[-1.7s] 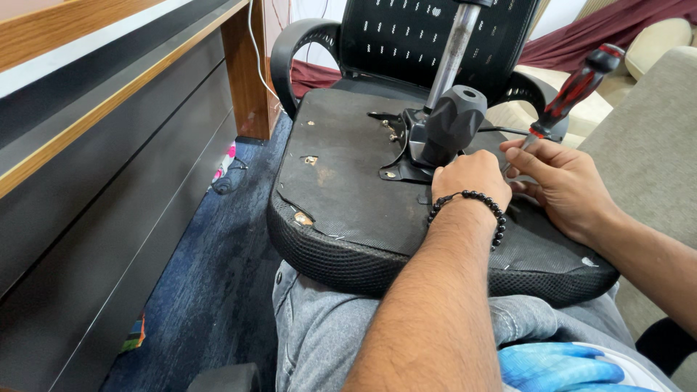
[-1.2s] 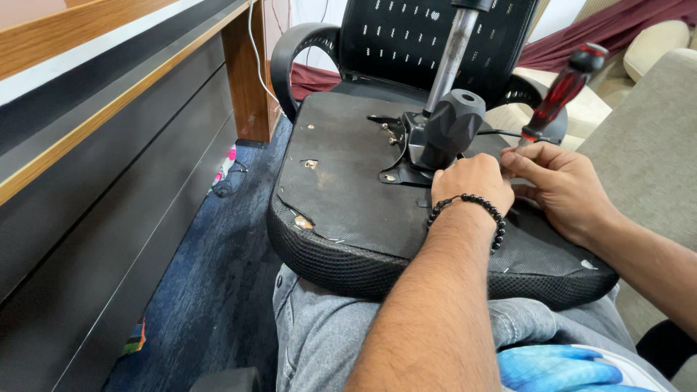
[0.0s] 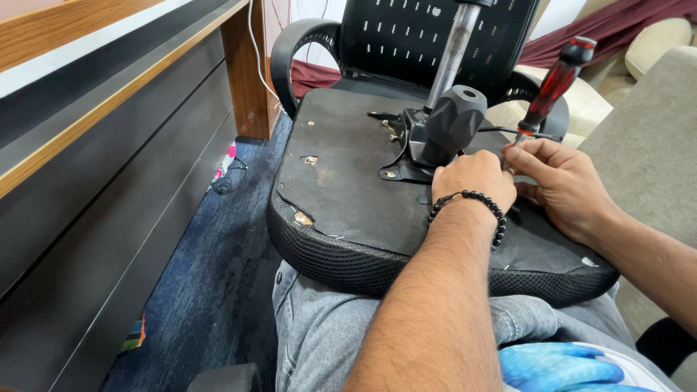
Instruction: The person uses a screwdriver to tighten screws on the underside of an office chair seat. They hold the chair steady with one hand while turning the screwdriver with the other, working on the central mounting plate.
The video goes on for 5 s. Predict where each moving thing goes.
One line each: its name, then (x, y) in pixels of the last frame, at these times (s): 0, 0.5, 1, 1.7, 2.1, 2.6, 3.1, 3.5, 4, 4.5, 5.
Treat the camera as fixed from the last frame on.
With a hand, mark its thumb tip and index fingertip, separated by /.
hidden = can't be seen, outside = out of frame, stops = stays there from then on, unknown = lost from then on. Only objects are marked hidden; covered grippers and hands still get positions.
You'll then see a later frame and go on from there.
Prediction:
left hand: (508, 174)/(491, 178) (509, 173)/(491, 178) (503, 175)/(491, 182) (502, 177)/(491, 179) (500, 178)/(491, 178) (509, 185)/(491, 177) (497, 180)/(490, 175) (510, 187)/(491, 176) (498, 181)/(490, 176) stops

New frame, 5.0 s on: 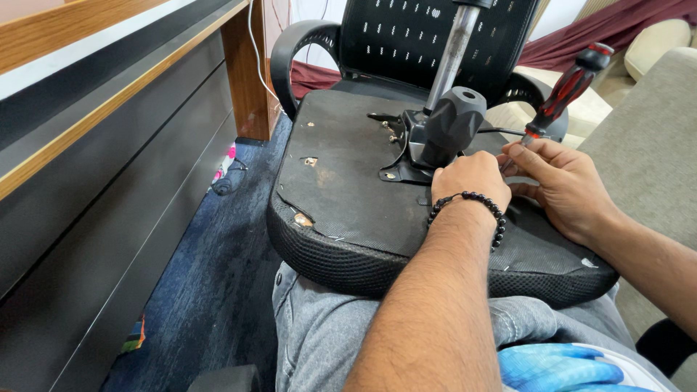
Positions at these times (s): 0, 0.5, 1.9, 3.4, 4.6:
left hand: (494, 182)/(489, 176) (495, 182)/(489, 176) (498, 185)/(488, 176) (496, 182)/(488, 179) (508, 186)/(490, 177)

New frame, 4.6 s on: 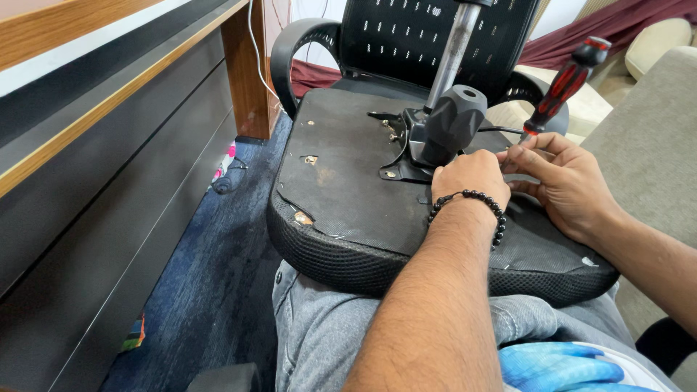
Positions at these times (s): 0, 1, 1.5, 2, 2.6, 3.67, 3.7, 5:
red and black screwdriver: (553, 100) (551, 101) (548, 99) (566, 108) (561, 106) stops
left hand: (508, 185)/(490, 175) (510, 169)/(491, 178) (505, 172)/(491, 175) (504, 173)/(491, 179) (495, 183)/(489, 177) stops
right hand: (521, 147)/(517, 149) (518, 153)/(510, 153) (519, 148)/(504, 149) (519, 153)/(525, 153) (522, 150)/(504, 147) (521, 146)/(502, 149) stops

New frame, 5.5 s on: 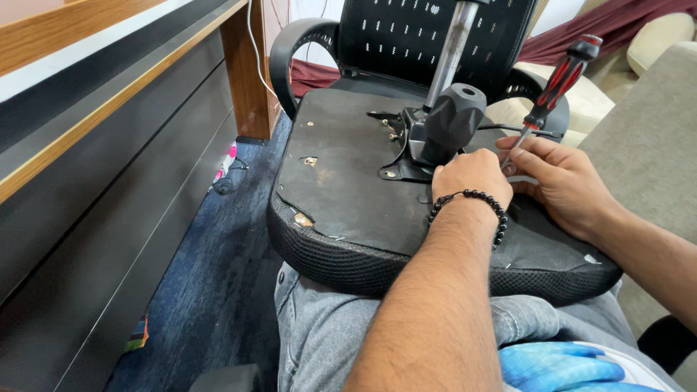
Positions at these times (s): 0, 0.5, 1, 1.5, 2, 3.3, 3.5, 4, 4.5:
red and black screwdriver: (550, 97) (564, 106) (537, 99) (555, 107) (548, 100) (568, 119) (564, 116) (566, 110) (557, 102)
left hand: (497, 179)/(490, 176) (498, 183)/(489, 178) (501, 182)/(488, 175) (490, 166)/(490, 173) (499, 172)/(487, 169) (531, 157)/(518, 158) (529, 162)/(512, 165) (527, 153)/(518, 155) (530, 146)/(515, 152)
right hand: (517, 149)/(497, 146) (515, 159)/(505, 155) (510, 158)/(497, 155) (516, 158)/(509, 159) (526, 145)/(514, 144) (639, 49)/(601, 68) (631, 30)/(601, 71) (586, 23)/(618, 78) (579, 16)/(581, 24)

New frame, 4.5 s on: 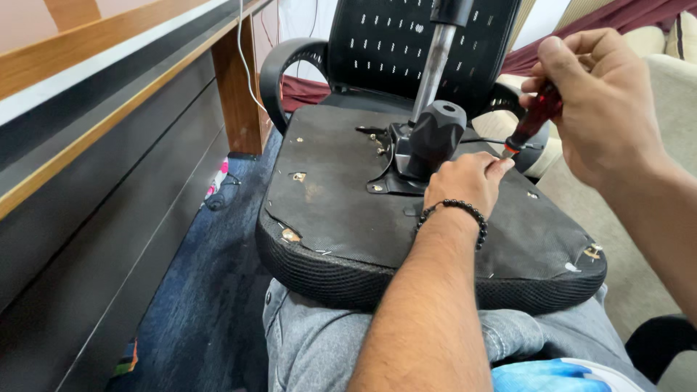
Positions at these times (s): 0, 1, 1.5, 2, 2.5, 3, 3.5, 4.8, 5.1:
red and black screwdriver: (534, 118) (547, 122) (534, 123) (513, 118) (510, 116) (520, 125) (528, 131) (517, 126) (513, 130)
left hand: (512, 160)/(498, 164) (505, 175)/(493, 175) (498, 174)/(493, 176) (493, 168)/(485, 173) (498, 161)/(482, 177) (504, 163)/(490, 178) (507, 165)/(490, 183) (493, 177)/(484, 179) (492, 177)/(486, 180)
right hand: (549, 37)/(552, 44) (575, 47)/(586, 103) (580, 67)/(546, 101) (534, 48)/(532, 50) (546, 31)/(527, 68) (522, 71)/(552, 64) (542, 50)/(540, 96) (492, 76)/(521, 90) (543, 56)/(514, 108)

